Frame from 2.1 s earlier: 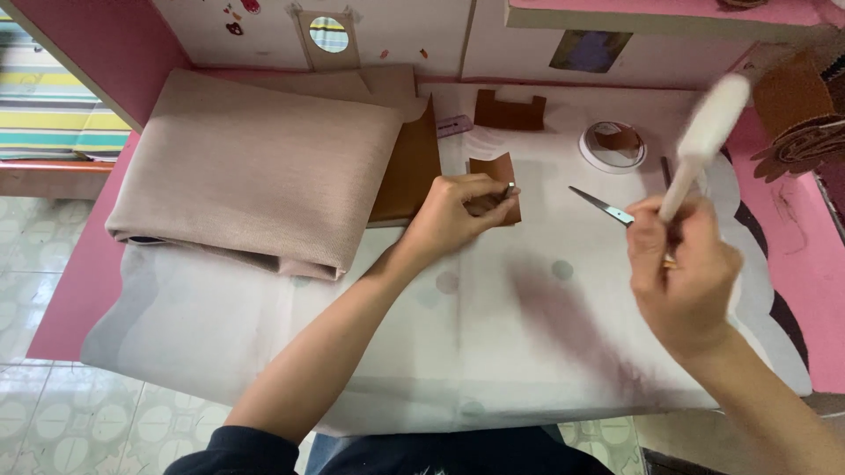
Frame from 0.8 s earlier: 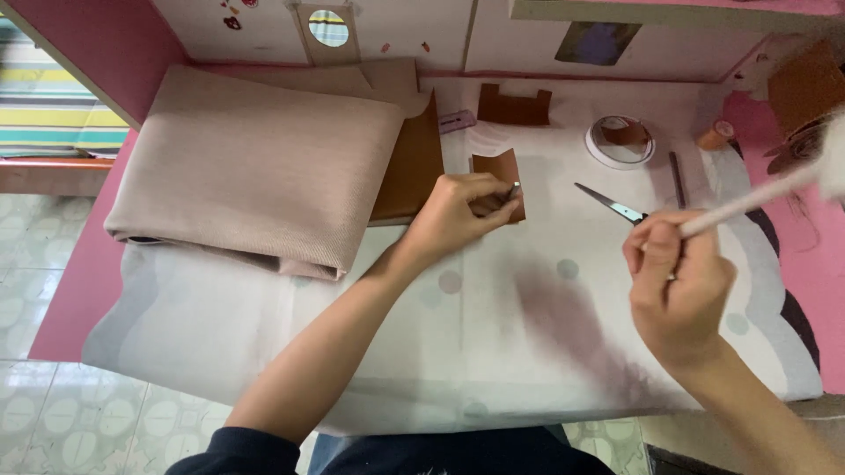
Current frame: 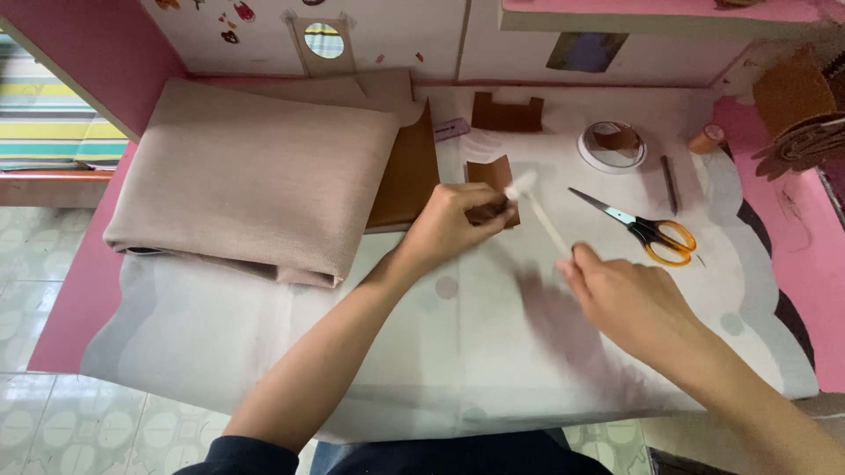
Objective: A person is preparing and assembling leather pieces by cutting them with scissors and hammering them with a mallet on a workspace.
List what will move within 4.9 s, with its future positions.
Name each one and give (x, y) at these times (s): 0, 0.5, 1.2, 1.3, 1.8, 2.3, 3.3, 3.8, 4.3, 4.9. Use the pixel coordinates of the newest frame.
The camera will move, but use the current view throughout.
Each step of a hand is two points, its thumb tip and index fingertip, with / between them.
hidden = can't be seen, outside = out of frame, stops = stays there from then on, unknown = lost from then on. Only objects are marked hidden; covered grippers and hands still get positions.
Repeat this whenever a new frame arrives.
small white mallet: (544, 219) (750, 200) (714, 193) (545, 219) (566, 183) (564, 171) stops
left hand: (515, 214)/(509, 219) (515, 217)/(514, 209) (513, 220)/(515, 211) (512, 218)/(513, 211) (503, 211)/(494, 205) (479, 213)/(485, 198) (468, 201)/(469, 175) (482, 211)/(457, 163) (480, 219)/(460, 163) (481, 222)/(462, 168)
right hand: (563, 272)/(591, 282) (645, 224)/(633, 245) (606, 241)/(611, 245) (556, 275)/(576, 288) (570, 197)/(615, 200) (520, 185)/(520, 197) (479, 212)/(504, 233) (505, 190)/(508, 216) (516, 181)/(506, 208) (512, 185)/(509, 213)

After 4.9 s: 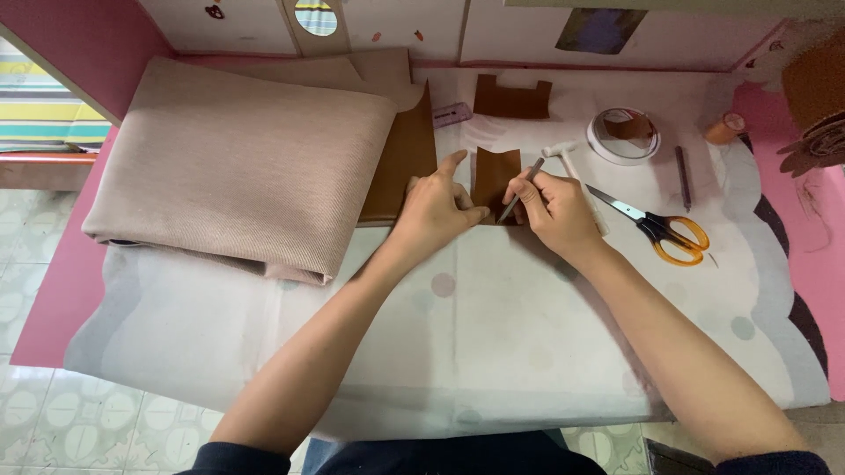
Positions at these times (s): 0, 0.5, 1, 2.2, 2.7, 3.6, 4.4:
small white mallet: (572, 172) (572, 172) (572, 172) (584, 185) (594, 191) (650, 178) (752, 210)
left hand: (481, 215)/(463, 157) (481, 215)/(464, 158) (481, 205)/(471, 160) (511, 201)/(518, 165) (512, 211)/(518, 182) (513, 211)/(508, 218) (515, 216)/(516, 204)
right hand: (515, 177)/(511, 206) (512, 179)/(510, 207) (496, 189)/(505, 209) (583, 220)/(605, 216) (608, 237)/(604, 232) (641, 238)/(620, 236) (621, 251)/(625, 244)

